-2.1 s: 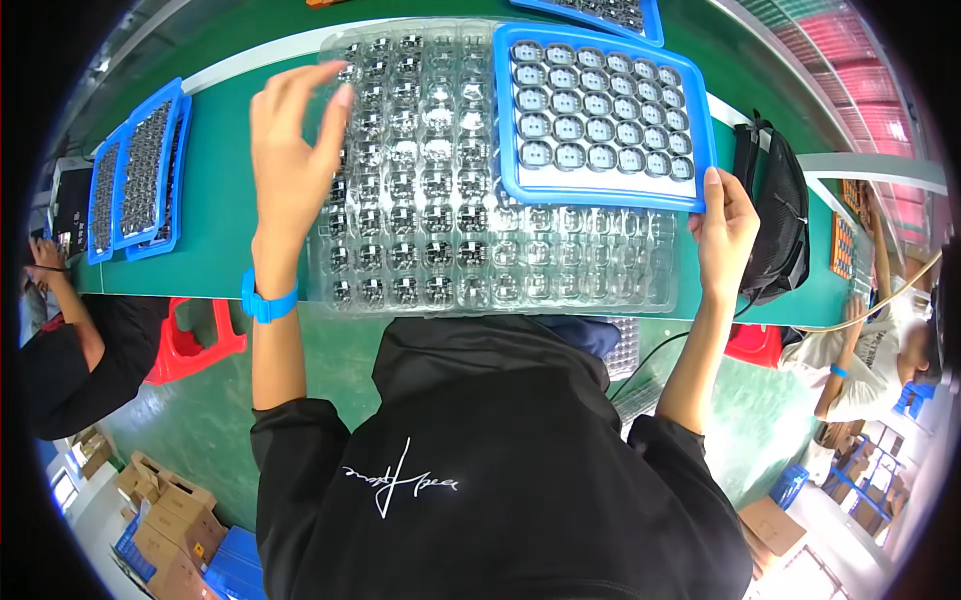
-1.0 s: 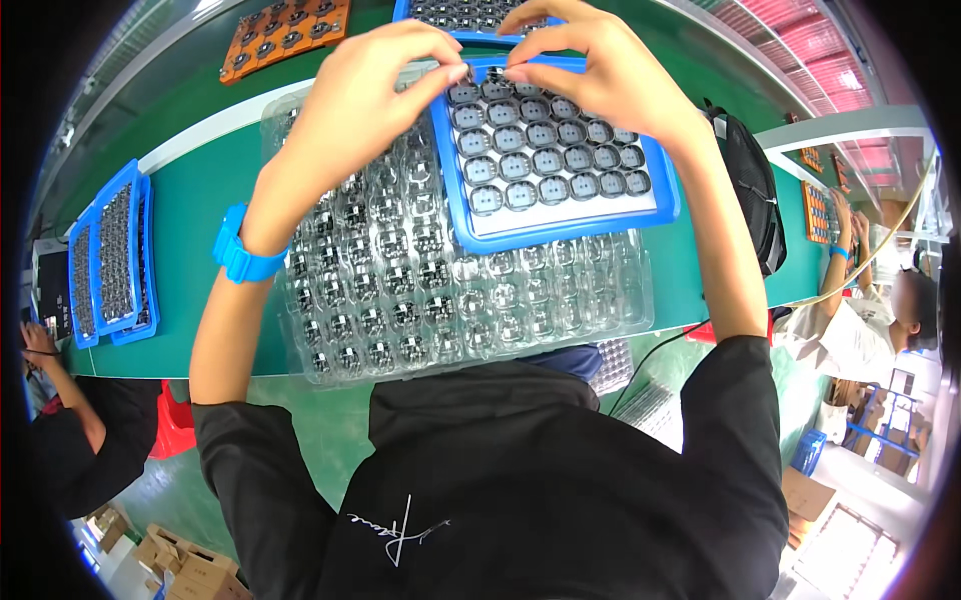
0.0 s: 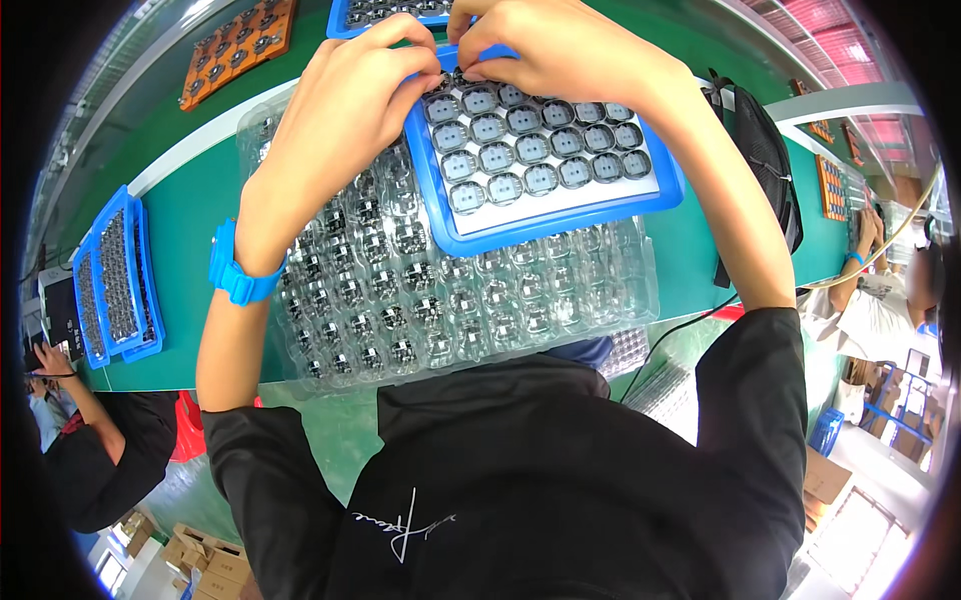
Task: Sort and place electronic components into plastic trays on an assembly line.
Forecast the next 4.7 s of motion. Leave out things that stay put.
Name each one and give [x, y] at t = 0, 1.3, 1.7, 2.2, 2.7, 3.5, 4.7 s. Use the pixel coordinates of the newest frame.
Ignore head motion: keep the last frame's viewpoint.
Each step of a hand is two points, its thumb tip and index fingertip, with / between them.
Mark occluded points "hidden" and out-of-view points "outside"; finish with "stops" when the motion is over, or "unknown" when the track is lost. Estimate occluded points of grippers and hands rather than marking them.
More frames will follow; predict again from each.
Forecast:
small black and silver component: hidden [381, 247] [446, 107] stops
small black and silver component: hidden [398, 244] [470, 99] [464, 102] [480, 99] stops
small black and silver component: hidden hidden hidden hidden [362, 205] [375, 188] [451, 136]
small black and silver component: hidden hidden hidden hidden [423, 292] [489, 126] [489, 127]
left hand: [430, 81]/[423, 72] [372, 247]/[364, 239] [432, 100]/[427, 92] [438, 109]/[432, 98] [361, 213]/[354, 182] [363, 190]/[356, 185] [383, 304]/[375, 274]
right hand: [487, 73]/[483, 66] [422, 241]/[419, 223] [502, 96]/[493, 82] [489, 106]/[485, 94] [445, 295]/[450, 274] [521, 129]/[517, 109] [469, 327]/[465, 307]

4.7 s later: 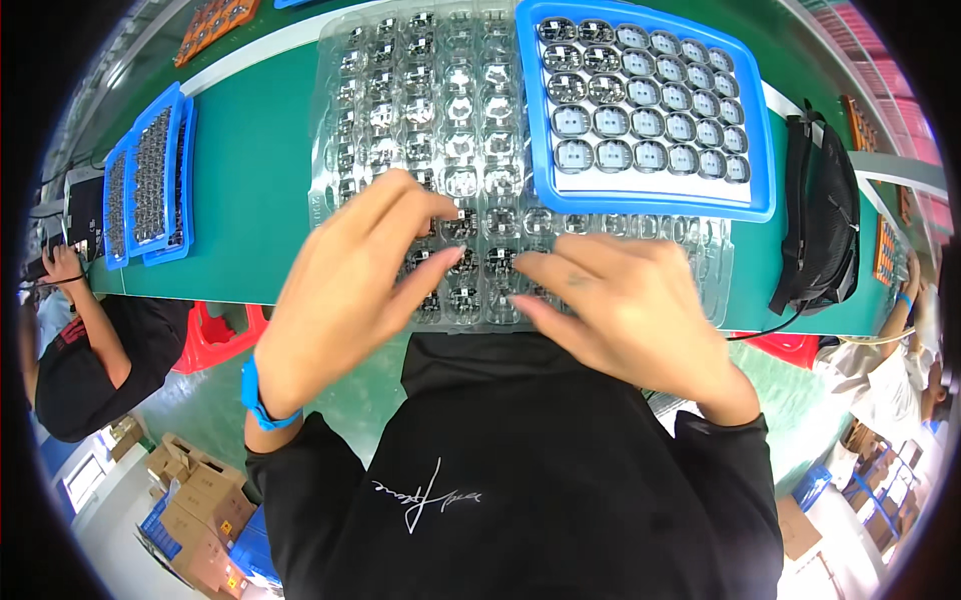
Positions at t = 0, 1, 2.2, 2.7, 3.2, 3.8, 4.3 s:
small black and silver component: [458, 228] [576, 120] [566, 122] stops
small black and silver component: [503, 265] [598, 120] [606, 123] stops
small black and silver component: hidden hidden [473, 327] [457, 308] [550, 188] [576, 157] [574, 156]
small black and silver component: hidden hidden [456, 299] [613, 158] [607, 159] stops
left hand: [451, 246]/[451, 211] [550, 127]/[552, 113] [455, 343]/[452, 324] [446, 333]/[442, 318] [521, 200]/[524, 186] [557, 171]/[560, 158] [550, 184]/[556, 168]
right hand: [538, 289]/[540, 268] [624, 130]/[617, 109] [480, 292]/[484, 278] [643, 177]/[632, 159] [630, 176]/[631, 161] stops

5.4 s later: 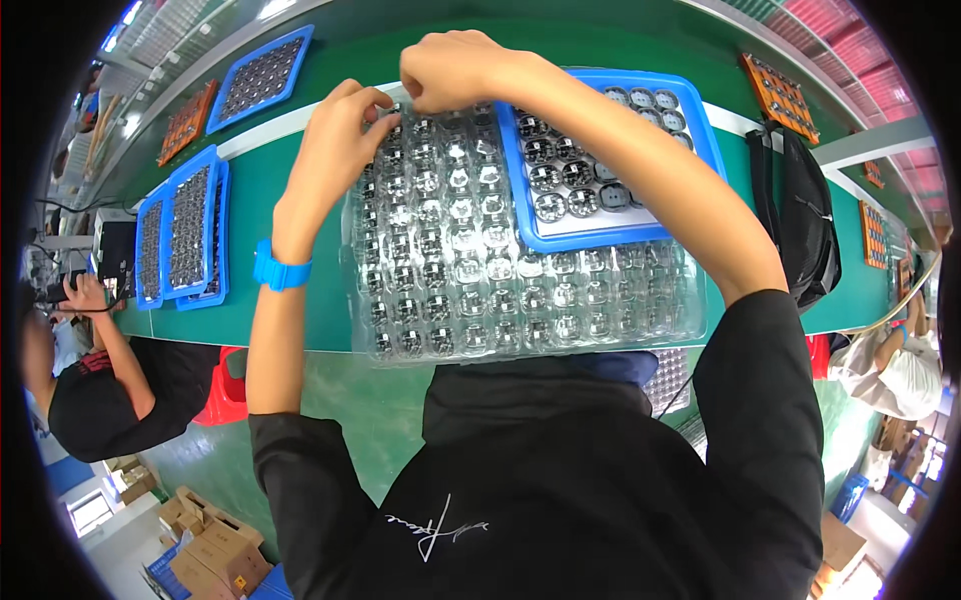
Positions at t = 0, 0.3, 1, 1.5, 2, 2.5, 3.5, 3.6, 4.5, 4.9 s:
blue plastic tray of round housings: [610, 156] [610, 156] [610, 156] [610, 156] [610, 156] [589, 161] [581, 174] stops
small black and silver component: [392, 111] [414, 86] [556, 102] [564, 103] [554, 104] stops
small black and silver component: [416, 108] [502, 52] [582, 98] stops
small black and silver component: hidden hidden hidden hidden hidden hidden [445, 111] [510, 112] [525, 100] [539, 112]
small black and silver component: hidden hidden hidden hidden hidden hidden [553, 90] [587, 118] [547, 111] [565, 119]
left hand: [392, 117]/[385, 107] [410, 89]/[403, 86] [563, 97]/[555, 89] [573, 100]/[563, 93] [565, 89]/[548, 69] [463, 97]/[464, 85] [436, 115]/[429, 109] [495, 119]/[488, 110] [508, 102]/[493, 92] [392, 167]/[386, 155]
right hand: [426, 101]/[425, 93] [529, 55]/[527, 47] [607, 102]/[605, 92] [607, 100]/[606, 94] [633, 88]/[634, 68] [693, 138]/[689, 102] [581, 95]/[575, 81] [610, 120]/[606, 107] [559, 114]/[564, 100] [422, 147]/[424, 136]

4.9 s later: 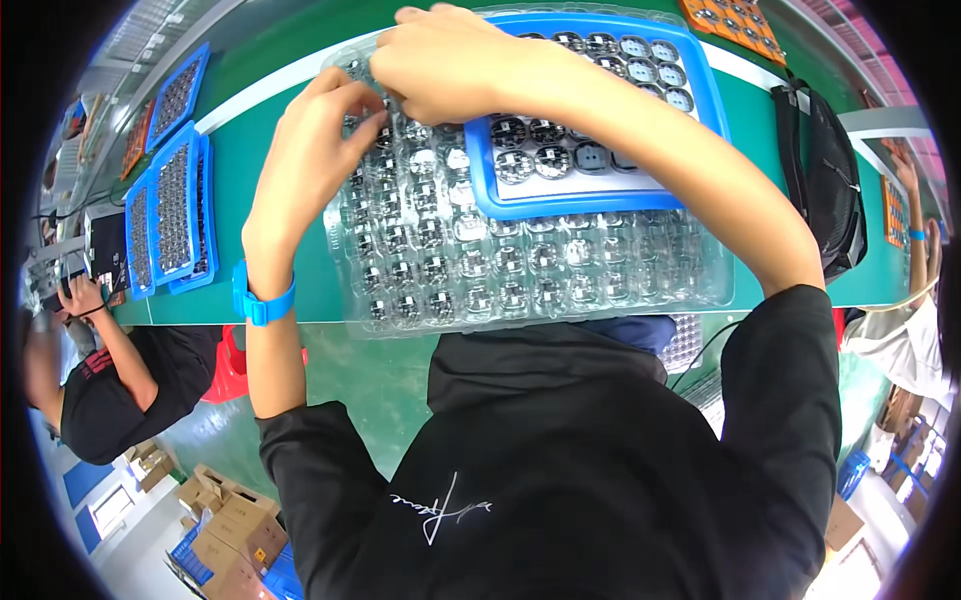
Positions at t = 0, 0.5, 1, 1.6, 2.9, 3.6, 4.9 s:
small black and silver component: [546, 50] [569, 69] stops
small black and silver component: [575, 57] [602, 69] stops
small black and silver component: [381, 115] [556, 94] [585, 97] [586, 86] hidden [575, 97] [575, 97]
small black and silver component: [398, 102] [607, 92] [603, 98] [607, 94] hidden [610, 96] [610, 96]
small black and silver component: hidden hidden hidden hidden [379, 144] [586, 122] [590, 122]
small black and silver component: hidden hidden hidden hidden [416, 111] [611, 124] [600, 122]
left hand: [380, 118]/[373, 105] [536, 98]/[526, 83] [567, 102]/[560, 90] [578, 100]/[568, 82] [375, 147]/[369, 132] [564, 124]/[564, 109] [567, 134]/[566, 124]
right hand: [412, 94]/[414, 82] [633, 96]/[637, 87] [632, 97]/[634, 91] [635, 101]/[636, 95] [445, 100]/[461, 85] [636, 127]/[635, 112] [621, 133]/[618, 123]

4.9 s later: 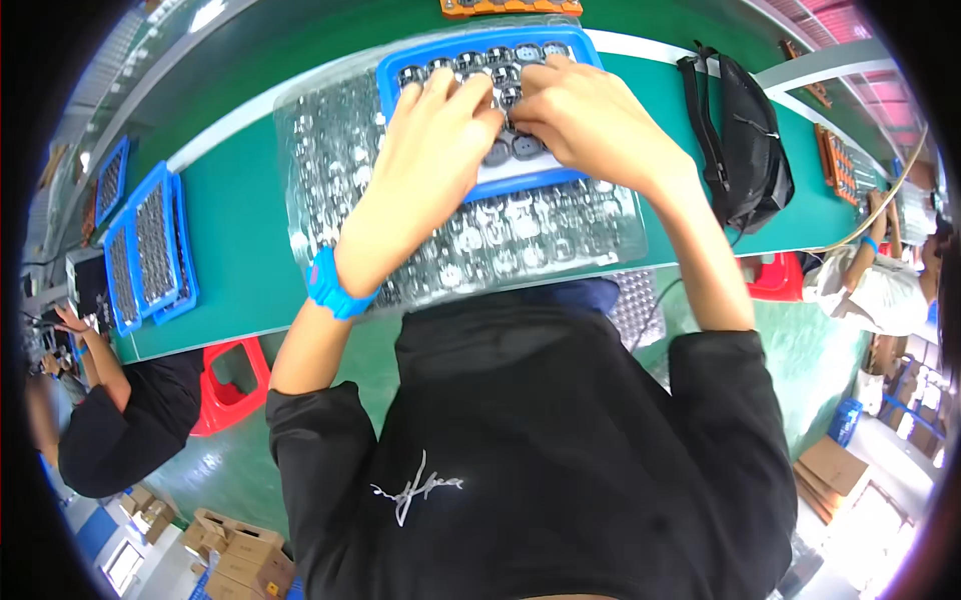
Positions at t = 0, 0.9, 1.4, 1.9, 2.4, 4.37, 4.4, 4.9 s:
small black and silver component: [500, 120] [489, 133] [482, 140] stops
small black and silver component: [512, 118] [487, 130] stops
small black and silver component: hidden [334, 193] [495, 154] [501, 153] [498, 153] hidden hidden [462, 160]
small black and silver component: hidden [366, 181] [524, 152] [525, 143] [523, 146] hidden hidden [494, 153]
small black and silver component: hidden hidden hidden hidden hidden [327, 92] [346, 86] [504, 45]
small black and silver component: hidden hidden hidden hidden hidden [356, 167] [387, 142] [538, 45]
left hand: [483, 133]/[481, 125] [338, 197]/[334, 189] [484, 175]/[482, 161] [492, 167]/[493, 155] [488, 170]/[491, 157] [316, 104]/[310, 99] [334, 98]/[329, 92] [495, 53]/[486, 47]
right hand: [530, 124]/[527, 116] [392, 179]/[395, 168] [550, 171]/[540, 154] [544, 159]/[539, 148] [539, 158]/[536, 148] [372, 173]/[377, 162] [404, 145]/[407, 134] [561, 51]/[558, 41]

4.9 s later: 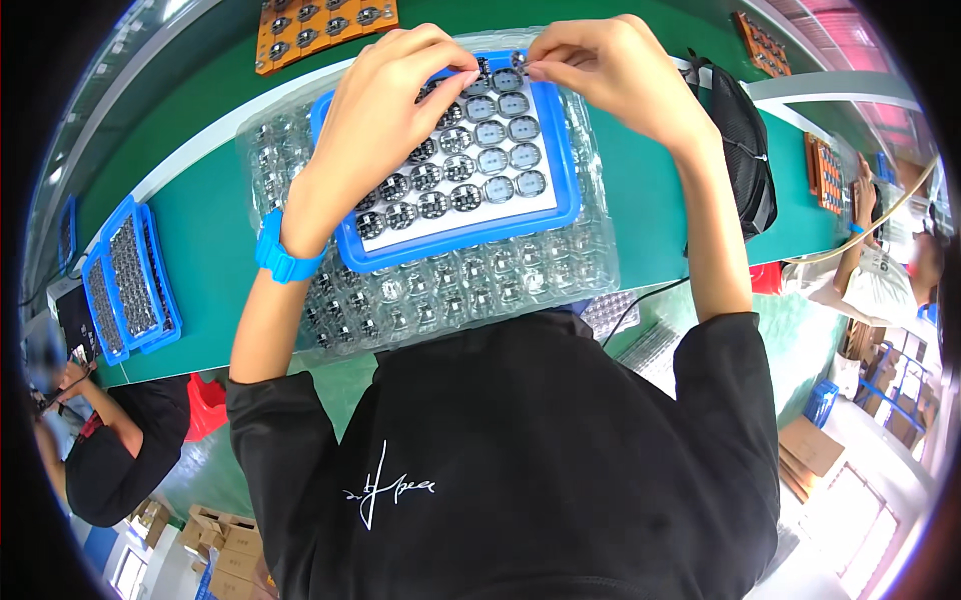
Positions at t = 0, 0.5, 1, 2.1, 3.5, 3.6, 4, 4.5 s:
small black and silver component: [520, 63] [504, 80] [501, 84] [508, 79] stops
small black and silver component: hidden hidden hidden [326, 282] [489, 105] [492, 105] [483, 104] [483, 104]
small black and silver component: hidden hidden hidden [339, 287] [514, 104] stops
left hand: [471, 78]/[461, 70] [476, 82]/[467, 78] [479, 81]/[472, 79] [332, 295]/[325, 281] [477, 112]/[473, 102] [478, 112]/[474, 103] [465, 110]/[462, 95] [343, 323]/[333, 311]
right hand: [545, 74]/[542, 61] [530, 76]/[525, 70] [523, 76]/[524, 71] [358, 283]/[362, 273] [532, 112]/[524, 92] [532, 112]/[525, 90] [524, 110]/[523, 94] [376, 319]/[378, 300]

